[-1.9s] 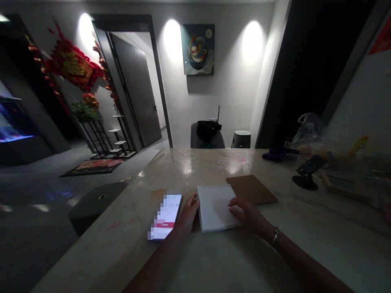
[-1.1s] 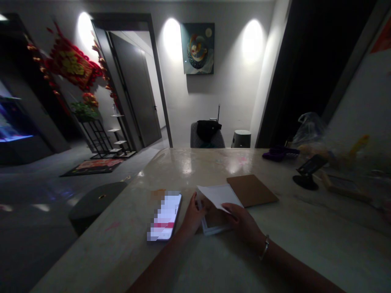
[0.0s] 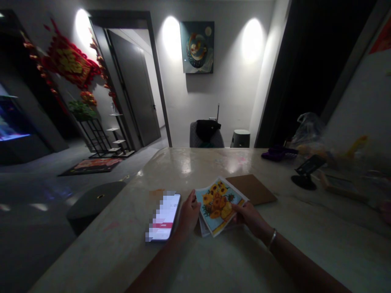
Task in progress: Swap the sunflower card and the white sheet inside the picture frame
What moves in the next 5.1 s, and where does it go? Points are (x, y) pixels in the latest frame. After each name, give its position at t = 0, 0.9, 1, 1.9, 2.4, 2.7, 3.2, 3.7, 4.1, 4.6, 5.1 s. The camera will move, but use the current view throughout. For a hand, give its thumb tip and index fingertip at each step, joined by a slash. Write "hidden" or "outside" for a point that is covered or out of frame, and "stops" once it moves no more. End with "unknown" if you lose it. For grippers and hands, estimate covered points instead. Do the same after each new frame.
sunflower picture card with white back: (220, 205) (223, 211) (223, 211) (224, 198) (218, 203) (217, 216) stops
brown backing board with stand: (252, 189) (252, 189) (252, 189) (252, 189) (252, 189) (252, 189) (245, 191) (248, 190) (239, 187) (223, 198) (224, 197)
left hand: (200, 203)/(196, 189) (198, 213)/(202, 198) (199, 213)/(202, 199) (202, 201)/(208, 191) (195, 204)/(204, 197) (195, 206)/(204, 201) (194, 211)/(202, 205) (196, 213)/(203, 208) stops
right hand: (230, 204)/(230, 209) (243, 211)/(239, 209) (244, 212)/(239, 209) (241, 200)/(239, 200) (237, 199)/(237, 202) (262, 188)/(263, 183) (261, 194)/(265, 188) (257, 192)/(255, 190) (244, 197)/(243, 194) (235, 206)/(231, 203) (240, 202)/(242, 193)

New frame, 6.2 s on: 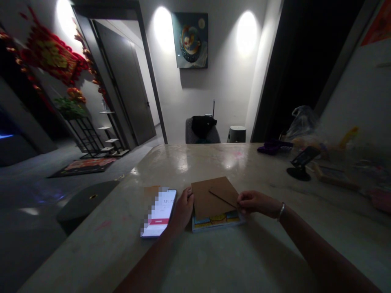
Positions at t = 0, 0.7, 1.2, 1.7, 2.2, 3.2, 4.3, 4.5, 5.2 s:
white picture frame: (217, 221) (217, 221) (217, 221) (217, 221) (217, 221) (217, 221) (220, 211) (219, 211) (217, 204)
brown backing board with stand: (216, 198) (217, 202) (216, 204) (218, 206) (217, 206) (217, 205) (219, 209) (219, 209) (217, 202)
left hand: (192, 195)/(194, 187) (191, 199)/(195, 191) (193, 200)/(196, 194) (203, 212)/(198, 195) (204, 214)/(197, 195) (203, 201)/(200, 191) (208, 227)/(199, 192) (207, 220)/(200, 192) (199, 197)/(198, 185)
right hand: (238, 205)/(240, 203) (239, 205)/(241, 203) (239, 212)/(240, 209) (240, 219)/(242, 212) (243, 223)/(236, 213) (236, 198)/(229, 191) unknown

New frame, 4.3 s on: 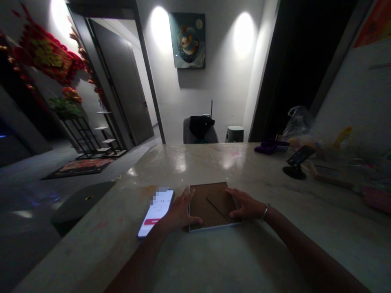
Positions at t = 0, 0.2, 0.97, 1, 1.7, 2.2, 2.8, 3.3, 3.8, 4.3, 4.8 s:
white picture frame: (213, 208) (212, 208) (210, 201) (210, 201) (215, 204) (216, 206) (214, 205) (215, 191) (212, 189) (219, 197) (215, 206)
brown backing board with stand: (213, 206) (212, 206) (210, 199) (210, 199) (215, 203) (216, 204) (213, 204) (215, 188) hidden hidden hidden
left hand: (201, 225)/(194, 190) (201, 217)/(194, 190) (193, 194)/(192, 183) (193, 195)/(192, 184) (194, 201)/(193, 184) (187, 200)/(196, 182) (194, 198)/(193, 203) (189, 192)/(190, 188) (199, 197)/(200, 191) (201, 199)/(196, 188) (194, 201)/(194, 189)

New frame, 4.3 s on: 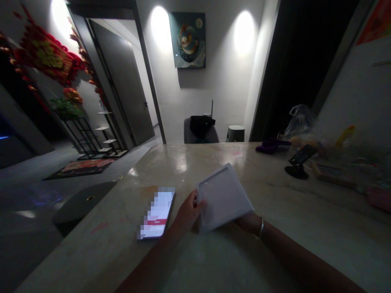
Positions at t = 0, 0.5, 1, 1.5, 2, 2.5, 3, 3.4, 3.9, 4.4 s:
white picture frame: (222, 199) (217, 208) (218, 209) (220, 211) (220, 211) (220, 211) (219, 209) (219, 208) (216, 201) (222, 198)
left hand: (204, 201)/(198, 189) (196, 202)/(196, 190) (196, 204)/(198, 197) (198, 194)/(199, 196) (196, 192)/(201, 210) (194, 191)/(201, 208) (198, 195)/(199, 193) (200, 197)/(200, 194) (199, 191)/(206, 193) (221, 216)/(219, 191)
right hand: (225, 208)/(218, 201) (235, 190)/(229, 194) (234, 195)/(230, 189) (234, 188)/(234, 190) (239, 188)/(237, 207) (238, 188)/(237, 206) (222, 211)/(222, 207) (222, 208)/(223, 196) (222, 204)/(220, 194) (227, 198)/(215, 195)

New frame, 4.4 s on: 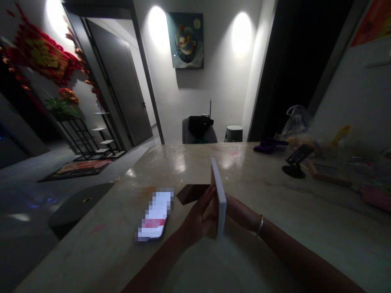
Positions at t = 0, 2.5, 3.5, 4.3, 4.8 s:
white picture frame: (218, 197) (209, 213) (207, 213) (214, 202) (221, 200)
brown backing board with stand: (206, 195) (209, 212) (207, 211) (214, 199) (221, 197)
left hand: (216, 215)/(215, 190) (185, 193)/(185, 189) (186, 190)/(187, 189) (197, 195)/(203, 194) (205, 203)/(209, 195)
right hand: (223, 197)/(211, 195) (221, 212)/(224, 201) (217, 213)/(215, 199) (221, 203)/(222, 194) (229, 201)/(229, 192)

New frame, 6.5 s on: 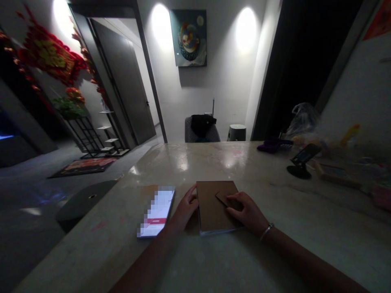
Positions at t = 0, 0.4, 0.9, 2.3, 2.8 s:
brown backing board with stand: (219, 206) (218, 208) (216, 208) (242, 182) (251, 184)
left hand: (203, 199)/(197, 184) (201, 202)/(196, 185) (198, 204)/(193, 186) (193, 201)/(193, 189) (192, 202)/(190, 192)
right hand: (229, 208)/(227, 198) (228, 210)/(226, 199) (226, 209)/(224, 199) (242, 191)/(237, 190) (248, 195)/(248, 191)

